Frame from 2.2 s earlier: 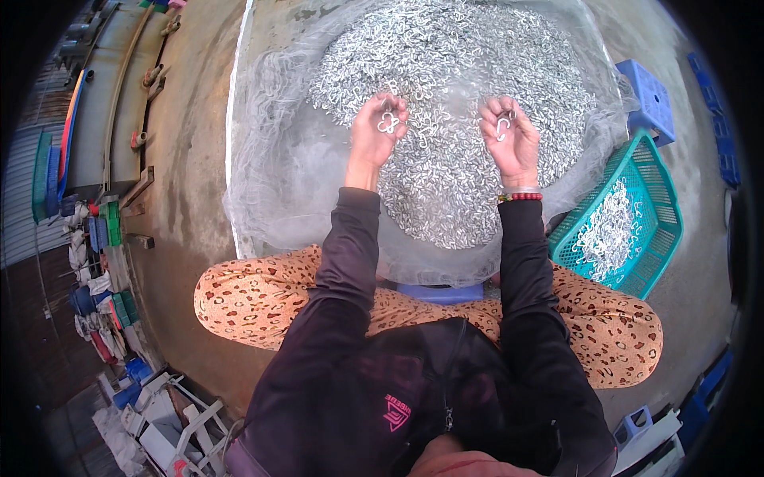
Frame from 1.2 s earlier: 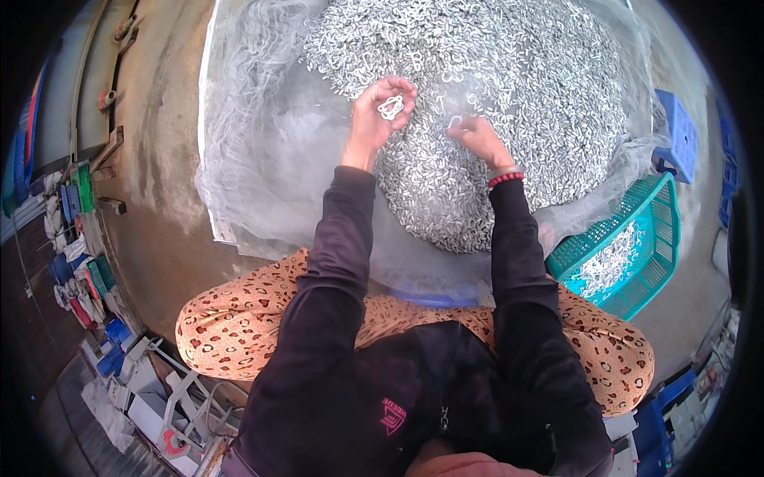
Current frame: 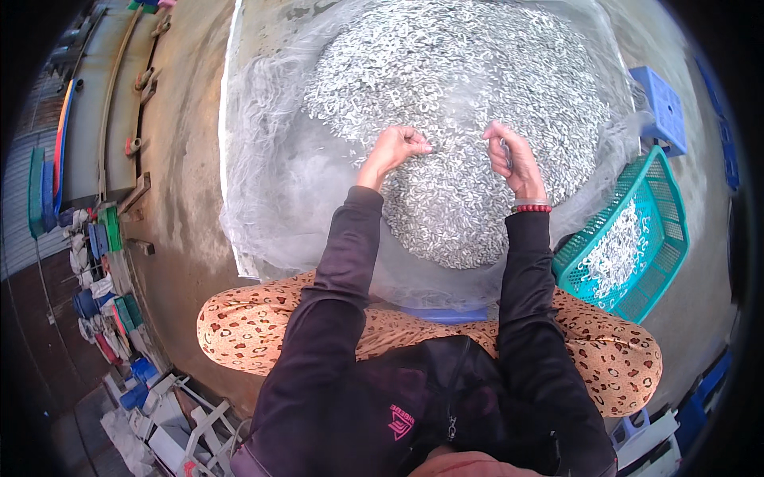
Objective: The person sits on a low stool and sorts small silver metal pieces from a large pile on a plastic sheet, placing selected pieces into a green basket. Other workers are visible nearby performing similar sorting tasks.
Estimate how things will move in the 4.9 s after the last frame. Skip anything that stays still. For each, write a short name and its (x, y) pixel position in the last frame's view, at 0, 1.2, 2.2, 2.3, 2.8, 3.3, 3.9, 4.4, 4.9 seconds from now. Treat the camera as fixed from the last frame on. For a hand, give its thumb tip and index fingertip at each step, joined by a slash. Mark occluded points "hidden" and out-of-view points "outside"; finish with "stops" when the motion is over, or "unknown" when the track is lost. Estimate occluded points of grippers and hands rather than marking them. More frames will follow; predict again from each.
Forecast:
small bunch of silver metal hooks: hidden (376, 153) (410, 135) (415, 132) hidden hidden hidden hidden hidden
small bunch of silver metal hooks: (505, 151) hidden hidden hidden hidden (537, 165) (528, 156) (507, 167) (621, 201)
left hand: (426, 151)/(420, 144) (374, 130)/(383, 123) (416, 140)/(408, 132) (416, 132)/(410, 124) (399, 117)/(401, 118) (426, 140)/(415, 145) (434, 141)/(424, 136) (459, 125)/(451, 128) (504, 106)/(499, 91)
right hand: (496, 130)/(487, 140) (425, 151)/(429, 149) (424, 129)/(424, 144) (432, 124)/(426, 138) (430, 125)/(431, 143) (545, 147)/(536, 144) (555, 142)/(522, 120) (527, 144)/(499, 128) (636, 196)/(634, 179)

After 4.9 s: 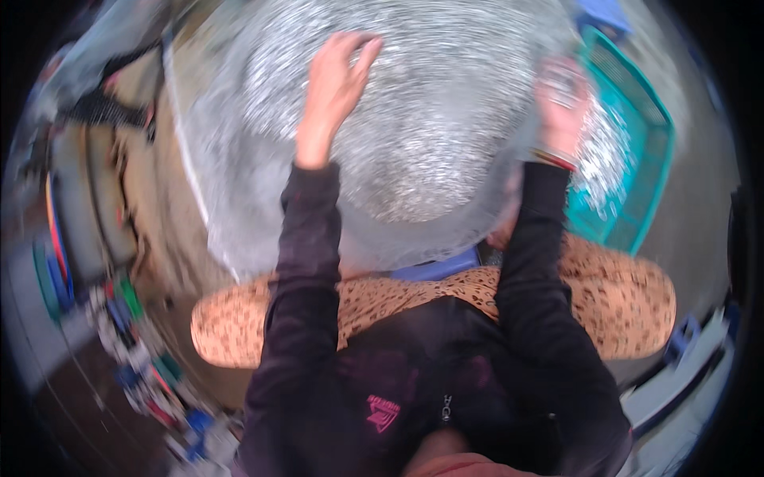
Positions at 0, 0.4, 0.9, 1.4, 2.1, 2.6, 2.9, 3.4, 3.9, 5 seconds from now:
small bunch of silver metal hooks: hidden hidden hidden hidden hidden hidden hidden hidden (359, 118) (412, 98)
left hand: (377, 49)/(372, 39) (384, 90)/(384, 82) (373, 137)/(370, 132) (332, 128)/(334, 126) (359, 140)/(355, 121) (305, 142)/(313, 134) (342, 115)/(338, 119) (367, 128)/(365, 128) (351, 122)/(359, 122) (351, 97)/(347, 104)
right hand: (576, 79)/(566, 63) (610, 97)/(634, 96) (391, 89)/(390, 82) (406, 177)/(400, 171) (434, 108)/(416, 94) (390, 115)/(387, 109) (394, 126)/(392, 116) (384, 117)/(389, 118) (385, 93)/(377, 101) (418, 79)/(394, 75)

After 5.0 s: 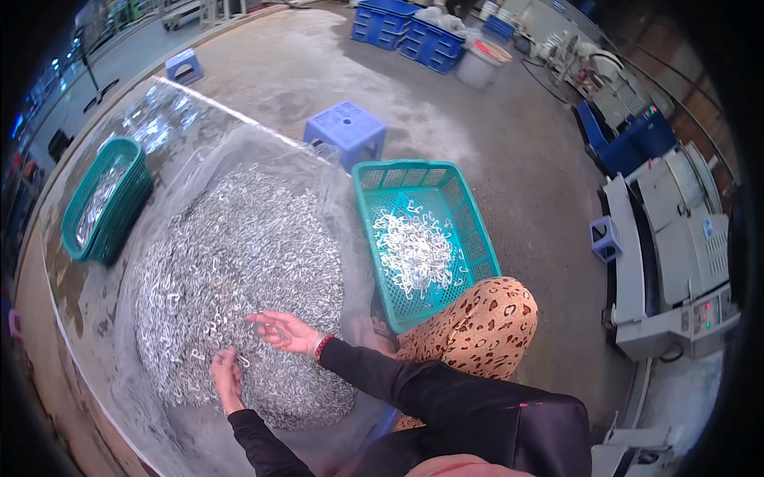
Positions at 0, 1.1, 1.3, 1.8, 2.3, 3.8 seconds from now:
small bunch of silver metal hooks: (273, 330) (256, 332) (253, 332) (290, 305) hidden hidden
left hand: (231, 349)/(231, 356) (235, 353)/(237, 355) (214, 359)/(216, 356) (222, 374)/(211, 359) (266, 341)/(260, 341) (283, 404)/(284, 394)
right hand: (269, 313)/(250, 319) (251, 345)/(240, 333) (250, 333)/(242, 322) (283, 281)/(279, 286) (343, 265)/(346, 275) (325, 245)/(328, 222)

